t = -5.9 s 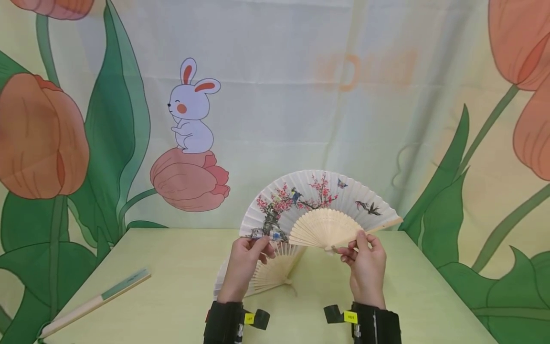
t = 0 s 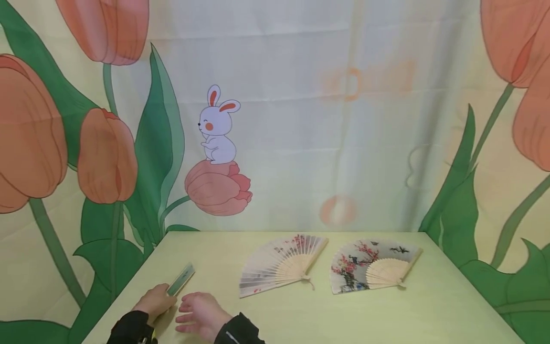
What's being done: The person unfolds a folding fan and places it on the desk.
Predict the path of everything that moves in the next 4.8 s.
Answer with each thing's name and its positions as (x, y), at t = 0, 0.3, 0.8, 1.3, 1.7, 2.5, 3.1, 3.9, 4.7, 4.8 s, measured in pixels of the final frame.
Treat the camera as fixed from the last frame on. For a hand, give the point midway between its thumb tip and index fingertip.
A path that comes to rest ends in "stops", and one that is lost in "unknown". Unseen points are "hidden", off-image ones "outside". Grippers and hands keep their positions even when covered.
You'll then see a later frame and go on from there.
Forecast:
pale green folding fan with tassel: (167, 294) (186, 289) (211, 276) (244, 267) (268, 252) (305, 235) (311, 238) (307, 238) stops
left hand: (176, 292) (194, 288) (214, 272) (245, 261) (269, 242) (303, 229) (311, 235) (306, 233) stops
right hand: (185, 296) (184, 297) (208, 277) (237, 268) (263, 254) (301, 235) (311, 240) (309, 233) stops

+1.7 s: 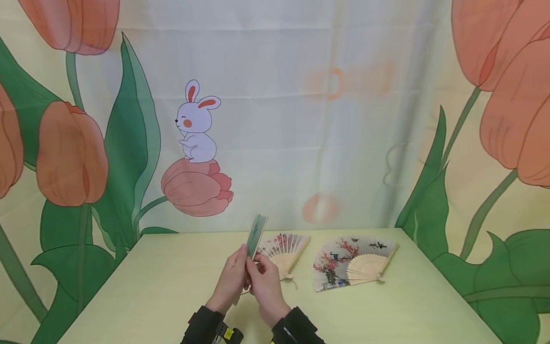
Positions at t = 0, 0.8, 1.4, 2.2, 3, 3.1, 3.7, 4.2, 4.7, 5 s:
pale green folding fan with tassel: (251, 253) (289, 234) (294, 237) (290, 236) (286, 235) (287, 235) (285, 235) (285, 233) (285, 227) (285, 225)
left hand: (252, 242) (286, 228) (294, 234) (289, 232) (285, 230) (285, 231) (284, 231) (280, 228) (270, 225) (266, 224)
right hand: (246, 255) (284, 234) (295, 239) (292, 232) (289, 230) (289, 231) (290, 231) (293, 228) (302, 224) (305, 222)

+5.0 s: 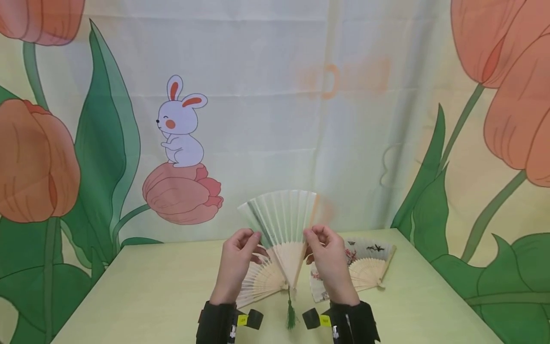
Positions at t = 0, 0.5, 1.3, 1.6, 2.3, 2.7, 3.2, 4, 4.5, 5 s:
pale green folding fan with tassel: (284, 238) (283, 234) (281, 232) (282, 232) (283, 229) (284, 229) (282, 226) (282, 218) (282, 213) (283, 209)
left hand: (261, 233) (253, 232) (248, 230) (249, 231) (244, 230) (242, 230) (239, 230) (234, 228) (230, 227) (228, 229)
right hand: (303, 230) (308, 229) (309, 228) (310, 229) (314, 227) (315, 227) (315, 227) (320, 226) (326, 225) (329, 224)

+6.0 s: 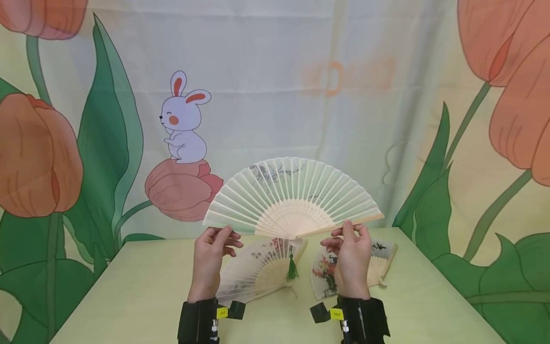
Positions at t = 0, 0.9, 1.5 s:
pale green folding fan with tassel: (291, 201) (298, 198) (303, 202)
right hand: (343, 221) (351, 222) (355, 225)

